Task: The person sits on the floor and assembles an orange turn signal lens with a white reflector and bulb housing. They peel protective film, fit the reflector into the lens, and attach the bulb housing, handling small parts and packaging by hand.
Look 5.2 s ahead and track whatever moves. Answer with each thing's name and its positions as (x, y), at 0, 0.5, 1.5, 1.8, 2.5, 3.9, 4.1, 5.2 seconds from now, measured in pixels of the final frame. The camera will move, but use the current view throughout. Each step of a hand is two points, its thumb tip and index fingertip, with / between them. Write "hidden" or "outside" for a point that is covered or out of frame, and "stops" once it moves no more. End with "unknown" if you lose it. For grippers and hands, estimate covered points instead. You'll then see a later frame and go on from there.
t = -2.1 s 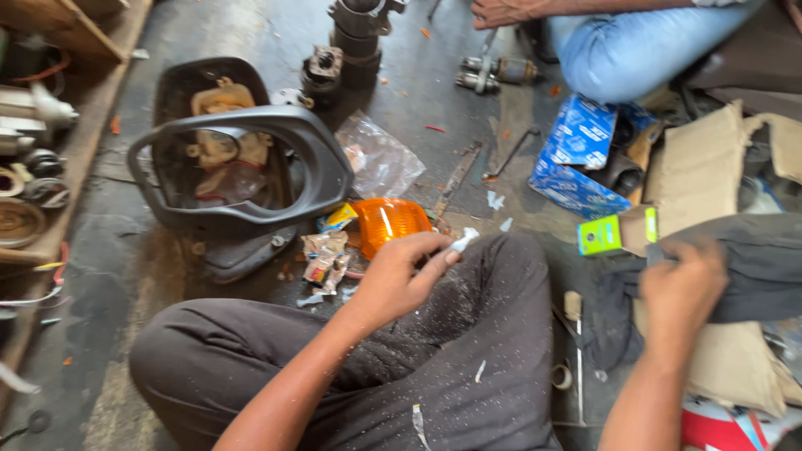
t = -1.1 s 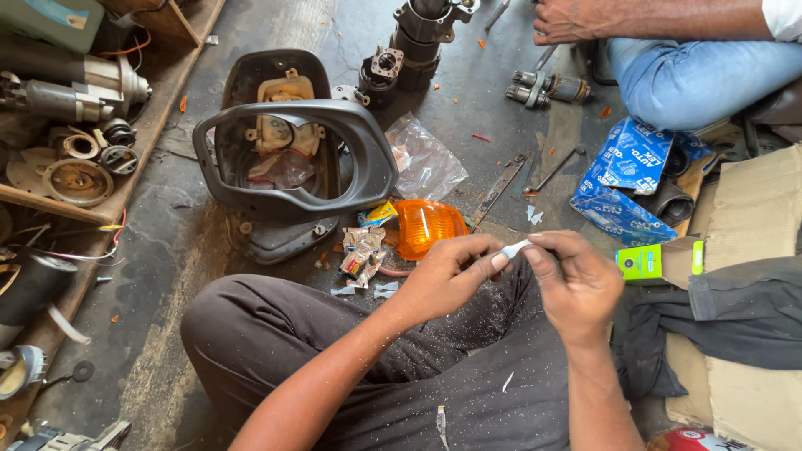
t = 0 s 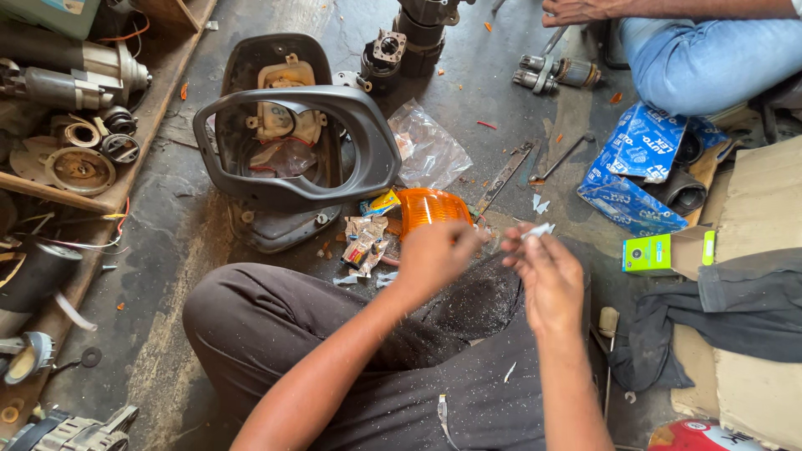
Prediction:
small white glue tube: (536, 233) (475, 206) (531, 242) (531, 254) (608, 326) (459, 286) (460, 286) (476, 279)
orange turn signal lens: (432, 210) (440, 218) (472, 251) (477, 258) (559, 331) (601, 339) stops
white and chrome reflector housing: hidden hidden (444, 226) (462, 230) (472, 258) (464, 269) (465, 268) (473, 282)
left hand: (478, 241)/(468, 245) (441, 209)/(413, 211) (386, 229)/(470, 209) (426, 224)/(471, 216) (397, 246)/(469, 218) (446, 244)/(461, 236) (446, 247)/(461, 237) (455, 256)/(471, 247)
right hand: (530, 243)/(519, 229) (468, 203)/(466, 197) (452, 288)/(515, 229) (446, 291)/(515, 235) (540, 339)/(614, 315) (460, 294)/(463, 274) (461, 292)/(464, 275) (475, 284)/(479, 266)

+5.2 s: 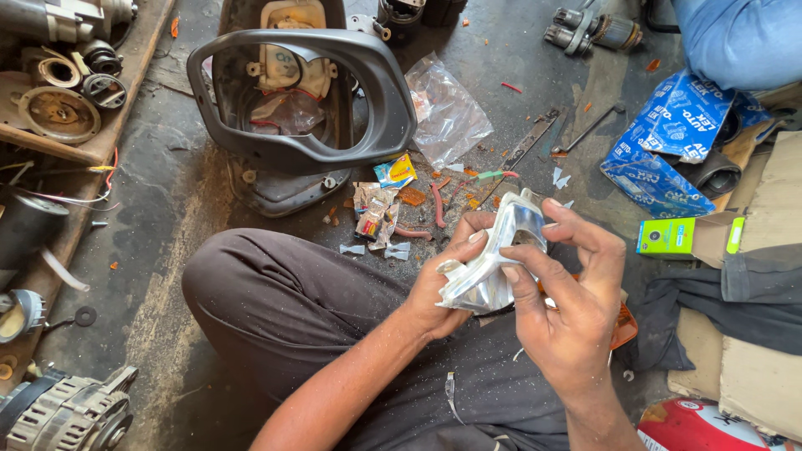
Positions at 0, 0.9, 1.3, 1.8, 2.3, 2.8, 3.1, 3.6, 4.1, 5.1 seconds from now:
small white glue tube: (506, 261) (515, 256) (523, 243) (530, 232) (540, 223) (549, 217) (560, 217) (564, 220) stops
left hand: (479, 232)/(496, 222) (482, 241)/(501, 238) (484, 243)/(507, 237) (479, 249)/(500, 241) (478, 251)/(506, 236) (476, 251)/(502, 237) (476, 249)/(498, 238) (467, 247)/(493, 226) (466, 243)/(492, 225) (448, 235)/(479, 230)
right hand: (503, 266)/(511, 247) (514, 258)/(519, 248) (523, 245)/(529, 233) (531, 237)/(537, 224) (542, 225)/(544, 215) (548, 221)/(551, 212) (560, 219)/(566, 211) (552, 222)/(563, 215) (554, 222)/(566, 215) (572, 217)/(579, 207)

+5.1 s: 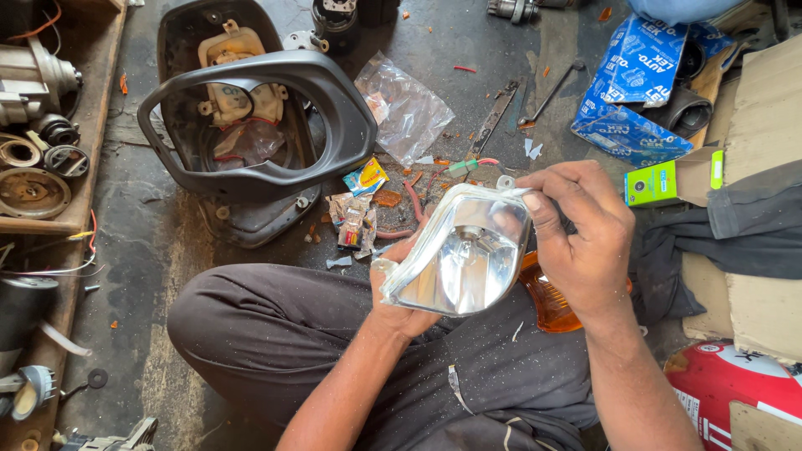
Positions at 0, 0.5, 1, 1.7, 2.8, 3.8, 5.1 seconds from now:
small white glue tube: (523, 192) (530, 195) (534, 201) (516, 212) (491, 235) (478, 225) (455, 234)
white and chrome reflector housing: (460, 252) (456, 249) (452, 247) (443, 239) (428, 222) (418, 219) (416, 181)
left hand: (418, 231)/(448, 219) (414, 231)/(445, 212) (408, 228)/(441, 212) (400, 221)/(434, 206) (378, 211)/(408, 194) (375, 201)/(412, 179) (363, 172)/(396, 151)
right hand: (525, 191)/(529, 179) (536, 195)/(541, 184) (540, 199)/(545, 190) (526, 210)/(529, 202) (499, 234)/(499, 225) (485, 223)/(487, 213) (465, 232)/(468, 225)

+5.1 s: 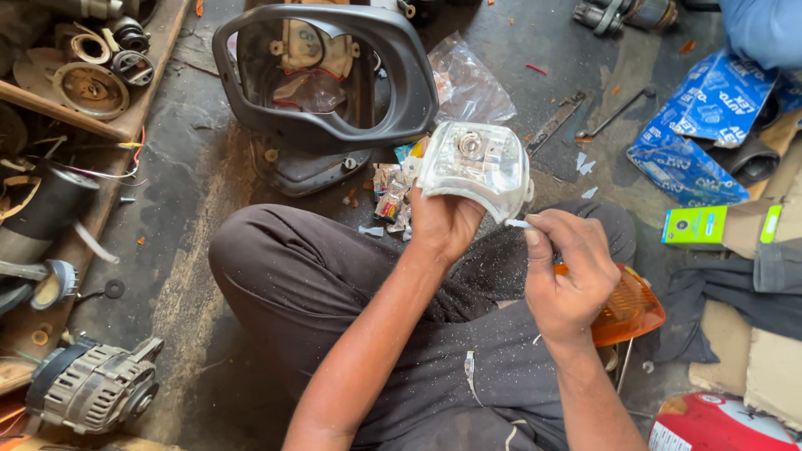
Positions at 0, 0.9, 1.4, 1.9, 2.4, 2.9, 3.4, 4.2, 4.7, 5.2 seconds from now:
small white glue tube: (518, 224) (505, 204) (497, 196) (471, 196) (475, 205) (475, 193) (505, 199) (512, 224) (606, 228) (641, 225)
white and chrome reflector housing: (476, 168) (486, 164) (488, 163) (493, 162) (495, 162) (500, 162) (496, 169) (484, 167) (472, 171) (463, 179)
left hand: (426, 147)/(465, 134) (432, 148)/(480, 141) (438, 149)/(486, 141) (446, 149)/(484, 143) (451, 147)/(470, 138) (457, 149)/(475, 142) (450, 150)/(464, 139) (431, 143)/(473, 134) (426, 156)/(458, 140) (417, 168)/(447, 150)
right hand: (528, 225)/(534, 218) (515, 205)/(520, 196) (501, 196)/(509, 188) (474, 197)/(480, 188) (478, 207)/(483, 198) (476, 195)/(479, 186) (513, 196)/(520, 188) (520, 224)/(524, 217) (626, 234)/(620, 219) (639, 217)/(639, 211)

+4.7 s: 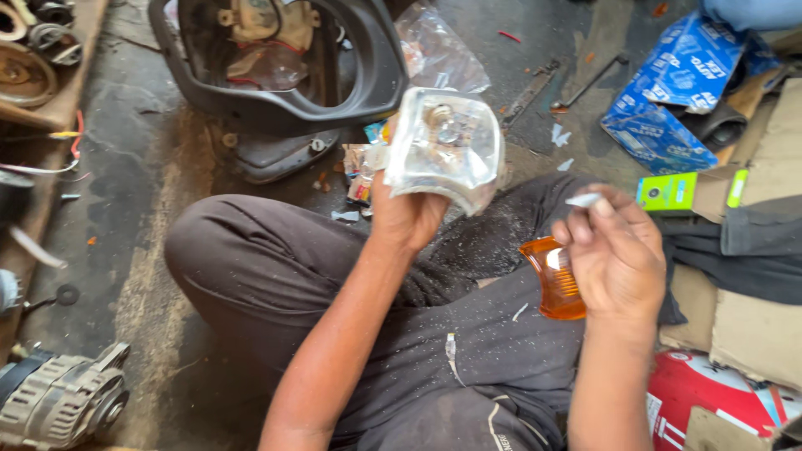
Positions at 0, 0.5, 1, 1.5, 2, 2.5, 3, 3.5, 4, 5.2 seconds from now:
small white glue tube: (583, 200) (616, 194) hidden hidden hidden hidden hidden hidden hidden hidden
orange turn signal lens: (558, 278) (558, 278) (604, 269) (598, 274) outside outside (771, 176) (512, 181) (520, 191) (583, 200)
white and chrome reflector housing: (445, 147) (436, 156) (451, 162) (457, 170) (441, 171) (430, 172) (463, 169) (429, 188) (467, 184) (551, 149)
left hand: (395, 133)/(428, 114) (386, 147)/(417, 125) (401, 146)/(435, 131) (412, 150)/(442, 133) (394, 158)/(422, 141) (382, 160)/(415, 145) (424, 149)/(449, 130) (438, 145)/(464, 137) (471, 175)/(483, 153) (498, 245)/(501, 168)
right hand: (602, 206)/(596, 190) (614, 186)/(614, 180) (569, 280)/(626, 223) (555, 290)/(636, 218) (738, 312)/(672, 186) (730, 314)/(662, 173) (546, 254)/(658, 93) (465, 243)/(502, 104) (469, 260)/(539, 109) (548, 237)/(545, 189)

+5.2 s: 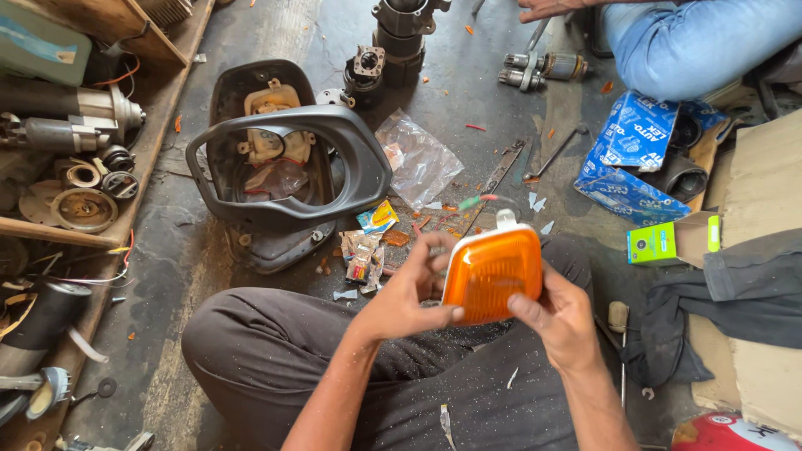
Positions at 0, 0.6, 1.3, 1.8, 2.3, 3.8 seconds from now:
orange turn signal lens: (494, 274) (446, 247) (433, 231) (431, 232) (424, 228) (408, 218)
white and chrome reflector housing: (501, 225) (443, 233) (430, 219) (431, 220) (423, 219) (406, 213)
left hand: (461, 315)/(460, 246) (432, 263)/(438, 220) (417, 232)/(421, 214) (409, 226)/(419, 212) (399, 225)/(412, 214) (384, 221)/(392, 204)
right hand: (514, 303)/(512, 259) (497, 274)/(489, 229) (475, 248)/(467, 231) (463, 263)/(454, 242) (459, 267)/(447, 253) (475, 320)/(472, 312)

